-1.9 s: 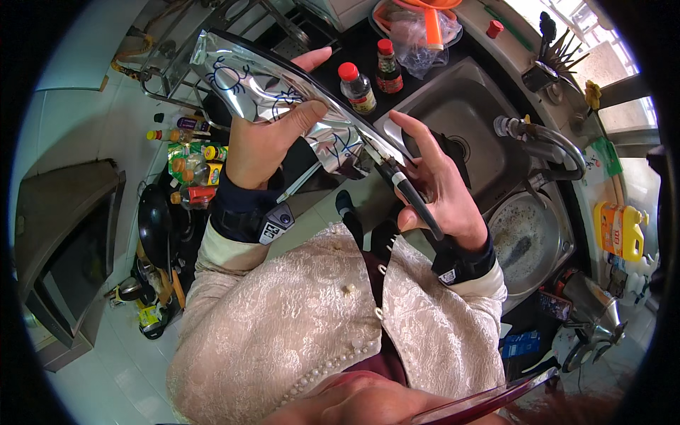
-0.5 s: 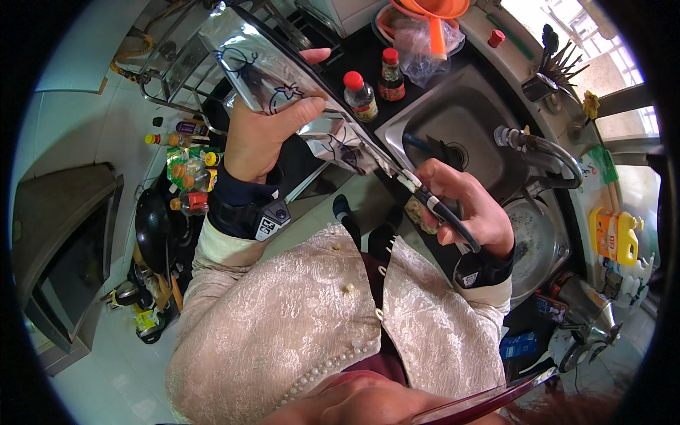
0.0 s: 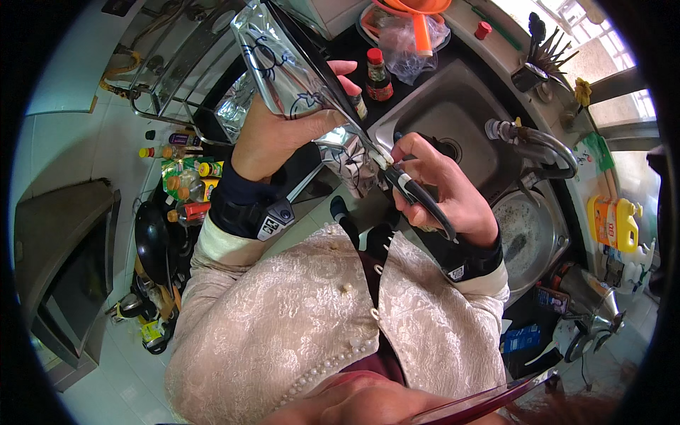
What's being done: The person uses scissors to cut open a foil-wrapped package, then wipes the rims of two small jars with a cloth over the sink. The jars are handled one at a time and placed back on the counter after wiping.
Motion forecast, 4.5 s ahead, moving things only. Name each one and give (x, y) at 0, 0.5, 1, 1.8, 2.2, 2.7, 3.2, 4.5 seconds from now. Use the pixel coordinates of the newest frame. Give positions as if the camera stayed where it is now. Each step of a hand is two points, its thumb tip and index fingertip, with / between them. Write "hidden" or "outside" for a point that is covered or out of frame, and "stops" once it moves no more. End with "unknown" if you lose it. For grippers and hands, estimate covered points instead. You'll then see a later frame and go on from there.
black-handled kitchen scissors: (387, 166) (367, 155) (364, 144) (365, 130) (363, 130) (356, 143) (355, 133) (360, 138)
printed silver foil sheet: (303, 93) (317, 83) (316, 75) (301, 72) (299, 76) (290, 85) (293, 86) (305, 101)
left hand: (343, 118)/(350, 72) (329, 111)/(328, 82) (331, 102)/(325, 76) (329, 101)/(323, 49) (328, 102)/(323, 56) (307, 81)/(301, 59) (323, 94)/(307, 42) (323, 87)/(294, 32)
right hand: (404, 218)/(395, 169) (375, 212)/(378, 164) (374, 202)/(369, 148) (362, 182)/(374, 141) (357, 183)/(374, 141) (346, 196)/(367, 147) (350, 191)/(367, 142) (353, 195)/(368, 141)

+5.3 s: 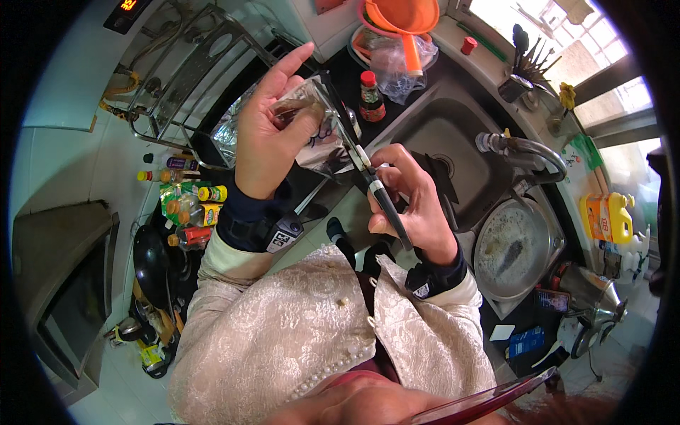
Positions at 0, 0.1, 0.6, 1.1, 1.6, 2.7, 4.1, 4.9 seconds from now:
black-handled kitchen scissors: (362, 164) (372, 162) (427, 167) (481, 161) (477, 150) (462, 180) (455, 182) (448, 194)
printed silver foil sheet: (317, 127) (329, 131) (394, 136) (456, 141) (448, 117) (400, 133) (377, 107) (380, 118)
left hand: (321, 108)/(310, 49) (336, 111)/(326, 48) (397, 116)/(403, 48) (464, 130)/(467, 66) (452, 123)/(452, 78) (406, 138)/(415, 125) (377, 104)/(385, 100) (379, 112)/(393, 98)
right hand: (359, 225)/(375, 171) (366, 225)/(382, 172) (418, 225)/(430, 178) (469, 203)/(478, 169) (460, 186)/(484, 163) (457, 229)/(473, 178) (476, 236)/(449, 182) (468, 255)/(441, 198)

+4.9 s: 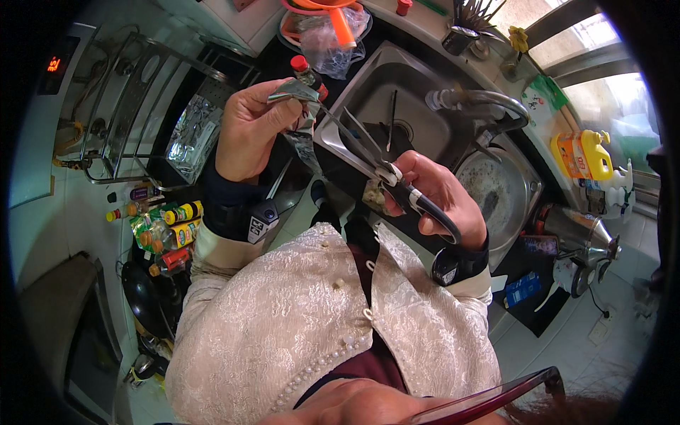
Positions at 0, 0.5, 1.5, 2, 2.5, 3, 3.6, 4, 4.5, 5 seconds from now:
black-handled kitchen scissors: (390, 174) (380, 176) (388, 193) (383, 192) (379, 189) (366, 186) (360, 189) (351, 187) (357, 192) (411, 142)
printed silver foil sheet: (302, 112) (323, 138) (301, 126) (295, 126) (293, 128) (319, 148) (314, 159) (303, 164) (294, 164) (255, 142)
left hand: (298, 106)/(312, 87) (327, 142)/(340, 121) (285, 116)/(303, 99) (279, 118)/(297, 110) (281, 129)/(295, 121) (319, 161)/(323, 149) (317, 175)/(320, 166) (306, 171)/(307, 163) (291, 174)/(288, 169) (242, 120)/(250, 111)
right hand: (421, 236)/(386, 177) (424, 235)/(378, 182) (442, 248)/(387, 198) (434, 246)/(381, 197) (429, 242)/(378, 194) (424, 235)/(365, 193) (427, 234)/(362, 196) (404, 229)/(357, 200) (398, 227)/(377, 198) (426, 202)/(392, 143)

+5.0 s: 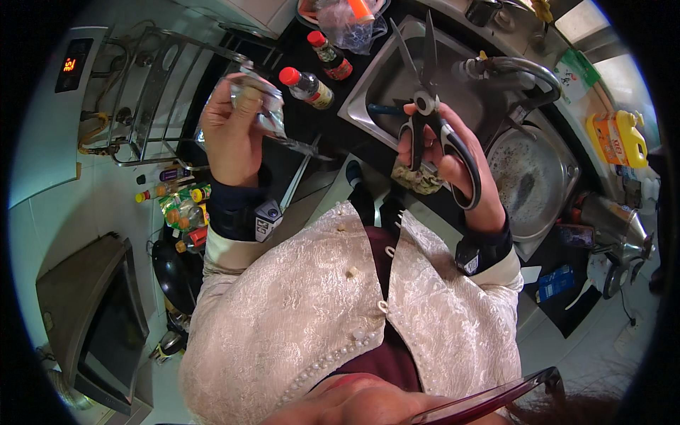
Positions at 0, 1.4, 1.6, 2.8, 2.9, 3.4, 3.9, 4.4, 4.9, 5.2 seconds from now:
black-handled kitchen scissors: (426, 103) (358, 121) (356, 114) (341, 162) (327, 178) (339, 173) (407, 123) (379, 181) (358, 197) (351, 198)
printed silver foil sheet: (266, 112) (227, 169) (239, 156) (302, 147) (294, 156) (311, 160) (286, 141) (269, 155) (263, 166) (264, 143)
left hand: (251, 91)/(259, 82) (198, 157)/(208, 141) (224, 141)/(231, 138) (197, 152)/(246, 123) (243, 138)/(269, 114) (312, 153)/(313, 115) (270, 119)/(276, 124) (252, 126)/(271, 140) (252, 141)/(262, 147) (240, 129)/(249, 120)
right hand: (444, 166)/(410, 109) (352, 159)/(350, 122) (357, 158)/(352, 121) (348, 197)/(346, 158) (348, 205)/(336, 169) (355, 216)/(341, 172) (416, 196)/(384, 135) (420, 236)/(364, 187) (397, 251)/(345, 206) (394, 250)/(343, 207)

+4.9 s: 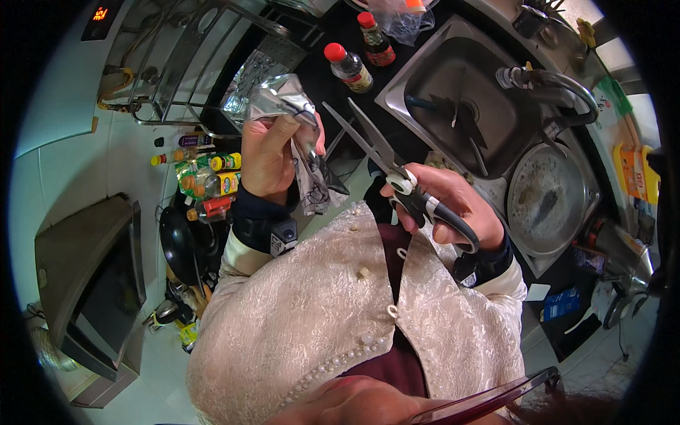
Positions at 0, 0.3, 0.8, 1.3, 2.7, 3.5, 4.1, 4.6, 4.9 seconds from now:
black-handled kitchen scissors: (402, 182) (397, 181) (395, 178) (404, 149) (407, 152) (394, 149) (469, 105) outside outside
printed silver foil sheet: (301, 136) (305, 113) (307, 112) (349, 114) (334, 129) (326, 130) (317, 138) (284, 113) (279, 109)
left hand: (293, 108)/(302, 116) (282, 94)/(291, 87) (288, 88)/(310, 107) (313, 120)/(359, 104) (336, 150)/(336, 142) (316, 156)/(320, 143) (299, 151)/(300, 146) (289, 116)/(290, 106) (282, 112)/(284, 106)
right hand: (438, 244)/(384, 190) (436, 242)/(381, 191) (442, 230)/(382, 191) (459, 196)/(393, 165) (455, 185)/(408, 180) (430, 184)/(395, 171) (495, 128)/(448, 103) (444, 1)/outside outside/(500, 2)

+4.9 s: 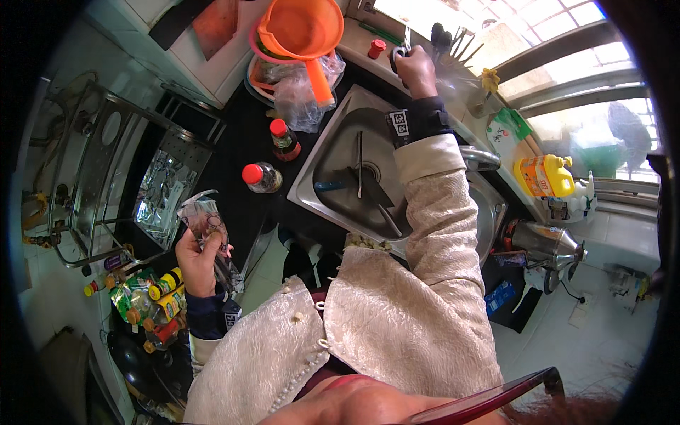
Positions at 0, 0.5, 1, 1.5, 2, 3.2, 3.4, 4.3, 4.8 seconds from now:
black-handled kitchen scissors: (405, 49) (392, 65) (397, 61) (403, 57) stops
printed silver foil sheet: (208, 228) (208, 219) (202, 223) (216, 212) (180, 273) (183, 265) (196, 271) (200, 230) (194, 202)
narrow silver foil strip: hidden hidden hidden (232, 187) (333, 249) (293, 289) (309, 290) (289, 264) (261, 248)
left hand: (213, 231)/(211, 223) (214, 223)/(214, 220) (210, 226)/(207, 214) (229, 220)/(220, 205) (146, 268)/(151, 256) (138, 305)/(153, 245) (160, 271)/(170, 239) (139, 214)/(152, 208) (156, 182)/(162, 184)
right hand: (393, 50)/(407, 54) (400, 68)/(400, 66) (395, 50)/(402, 47) (222, 208)/(227, 187) (401, 216)/(403, 207) (252, 282)/(252, 276) (264, 279)/(261, 270) (249, 249)/(253, 245) (230, 215)/(234, 215)

